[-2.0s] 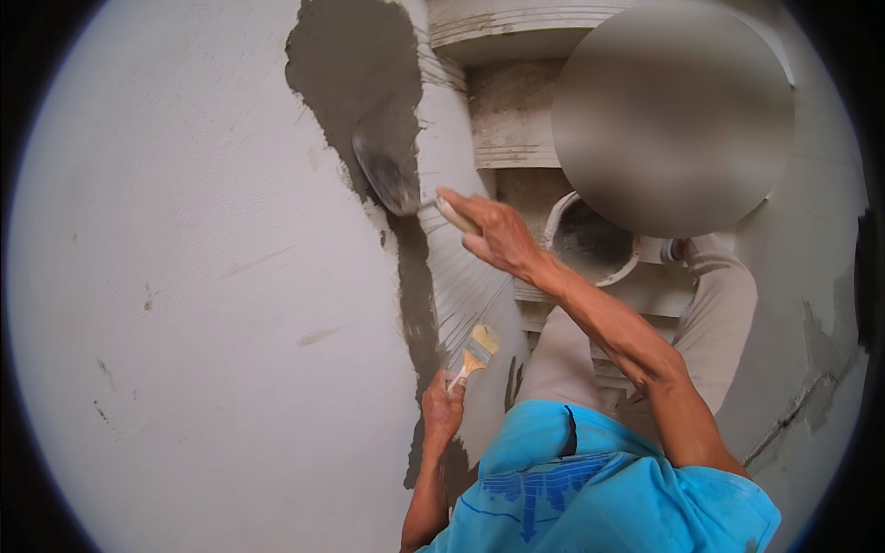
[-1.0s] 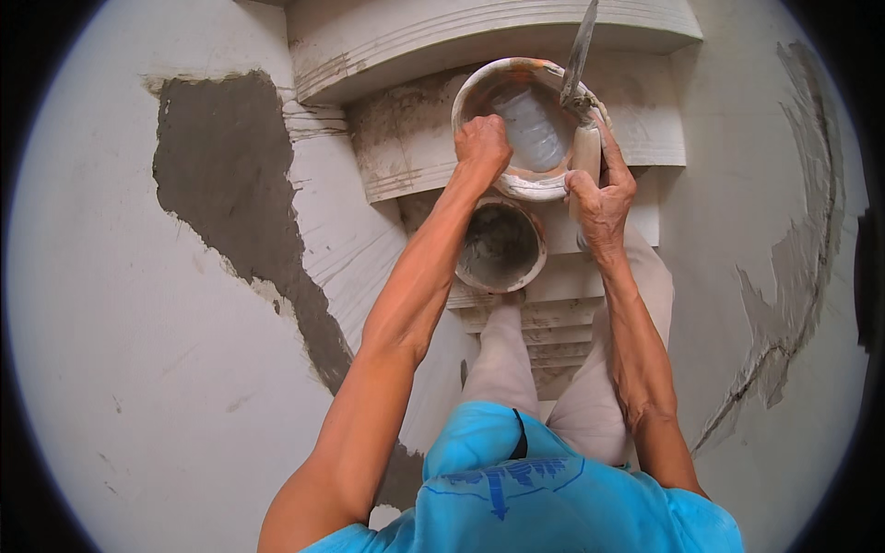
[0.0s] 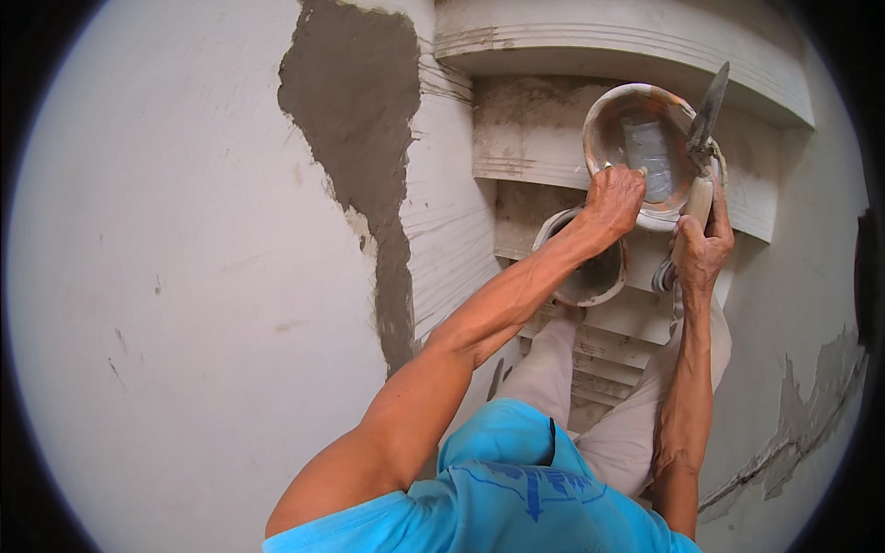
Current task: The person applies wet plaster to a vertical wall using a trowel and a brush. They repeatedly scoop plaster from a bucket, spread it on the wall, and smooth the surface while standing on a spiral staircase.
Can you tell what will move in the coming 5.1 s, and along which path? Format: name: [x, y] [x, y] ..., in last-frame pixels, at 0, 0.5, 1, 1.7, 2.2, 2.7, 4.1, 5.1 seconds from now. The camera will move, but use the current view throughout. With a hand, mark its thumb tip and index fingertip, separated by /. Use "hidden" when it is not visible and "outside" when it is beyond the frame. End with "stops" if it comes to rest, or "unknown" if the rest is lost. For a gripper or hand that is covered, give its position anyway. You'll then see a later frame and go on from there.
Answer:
pointed steel trowel with pale handle: [702, 149] [657, 150] [428, 192] [387, 208] [389, 203] [381, 159] [384, 190] [387, 190]
wide wooden paintbrush: [639, 174] [503, 147] [335, 125] [320, 208] [331, 248] [346, 268] [351, 286] [348, 302]
left hand: [624, 192]/[625, 181] [485, 176]/[487, 165] [320, 140]/[321, 137] [302, 263]/[301, 241] [313, 308]/[314, 281] [325, 327]/[325, 304] [328, 347]/[330, 322] [327, 360]/[329, 336]
right hand: [688, 223]/[705, 171] [642, 216]/[655, 168] [459, 241]/[456, 196] [431, 252]/[416, 207] [433, 253]/[417, 209] [419, 210]/[406, 164] [432, 236]/[411, 189] [444, 223]/[415, 185]

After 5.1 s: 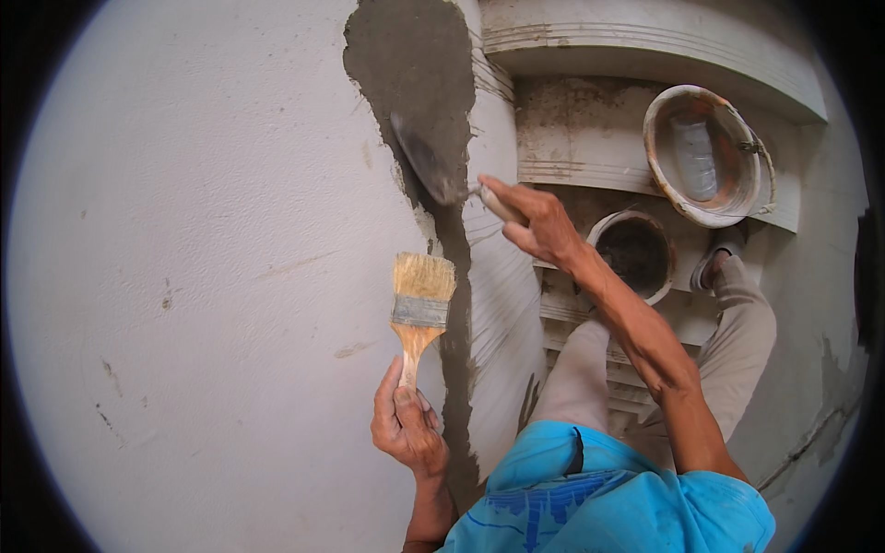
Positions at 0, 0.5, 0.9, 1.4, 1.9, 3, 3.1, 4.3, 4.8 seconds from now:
pointed steel trowel with pale handle: [451, 185] [467, 121] [467, 153] [461, 170] [452, 192] [474, 188] [481, 176] [477, 169] [487, 195]
wide wooden paintbrush: [419, 315] [420, 321] [425, 320] [432, 324] [430, 328] [428, 339] [429, 342] [430, 327] [426, 327]
left hand: [397, 389]/[393, 359] [397, 391]/[395, 363] [402, 390]/[400, 362] [408, 394]/[407, 366] [406, 397]/[406, 369] [407, 409]/[404, 380] [407, 410]/[404, 382] [408, 398]/[404, 369] [407, 397]/[403, 369]
right hand: [515, 223]/[485, 179] [512, 167]/[496, 119] [515, 208]/[499, 157] [509, 215]/[492, 164] [511, 229]/[485, 182] [522, 236]/[504, 190] [521, 226]/[506, 179] [539, 212]/[507, 165] [563, 216]/[519, 175]

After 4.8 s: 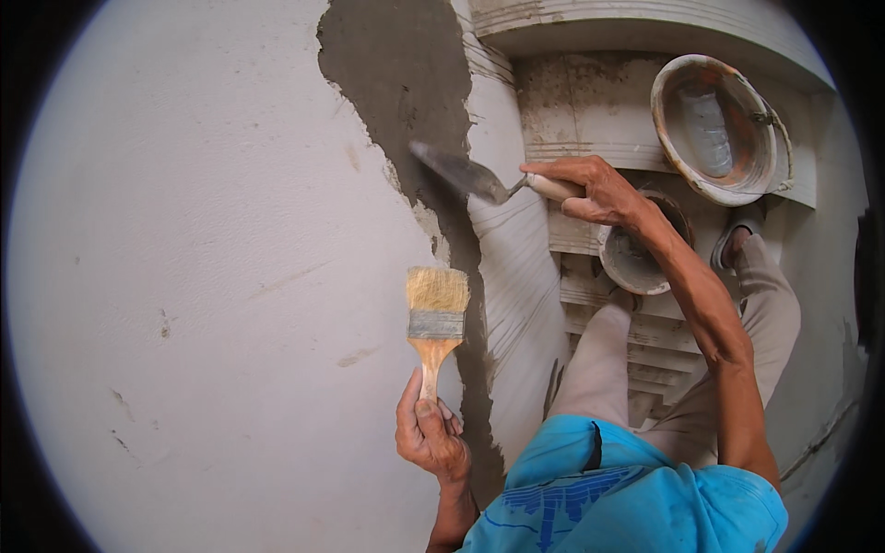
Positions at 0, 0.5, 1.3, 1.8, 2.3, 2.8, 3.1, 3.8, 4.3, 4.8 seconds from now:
pointed steel trowel with pale handle: [492, 184] [462, 124] [455, 124] [452, 137] [462, 137] [476, 129] [462, 133] [466, 185] [466, 192] [471, 193]
right hand: [574, 201]/[525, 160] [526, 173]/[497, 122] [519, 177]/[491, 127] [519, 187]/[490, 140] [529, 186]/[500, 138] [533, 182]/[512, 131] [519, 182]/[498, 132] [534, 215]/[502, 169] [537, 223]/[504, 179] [536, 226]/[507, 184]

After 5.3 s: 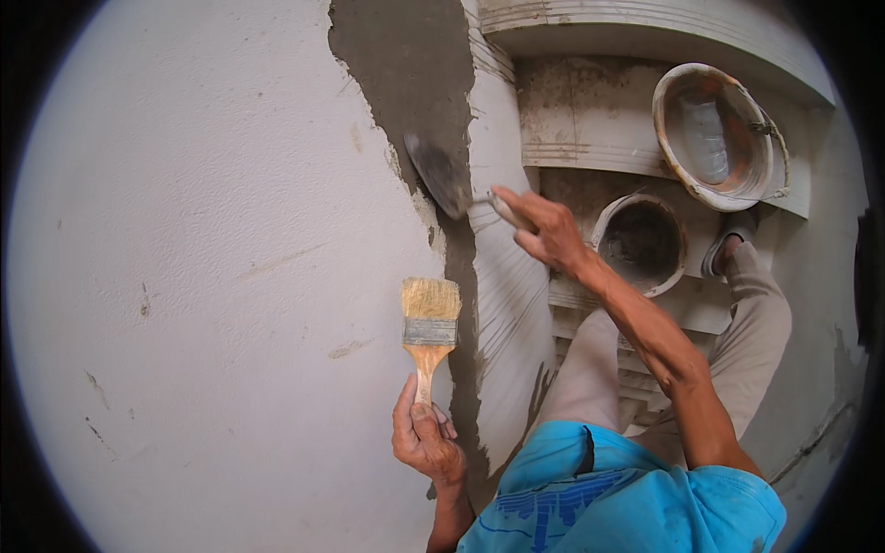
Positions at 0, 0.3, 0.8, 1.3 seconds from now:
pointed steel trowel with pale handle: [460, 195] [481, 134] [480, 151] [518, 201]
wide wooden paintbrush: [429, 336] [429, 335] [429, 333] [449, 240]
left hand: [413, 405]/[410, 376] [412, 403]/[409, 375] [414, 401]/[410, 373] [428, 318]/[422, 288]
right hand: [528, 231]/[500, 187] [527, 191]/[511, 141] [525, 204]/[512, 157] [553, 252]/[543, 207]

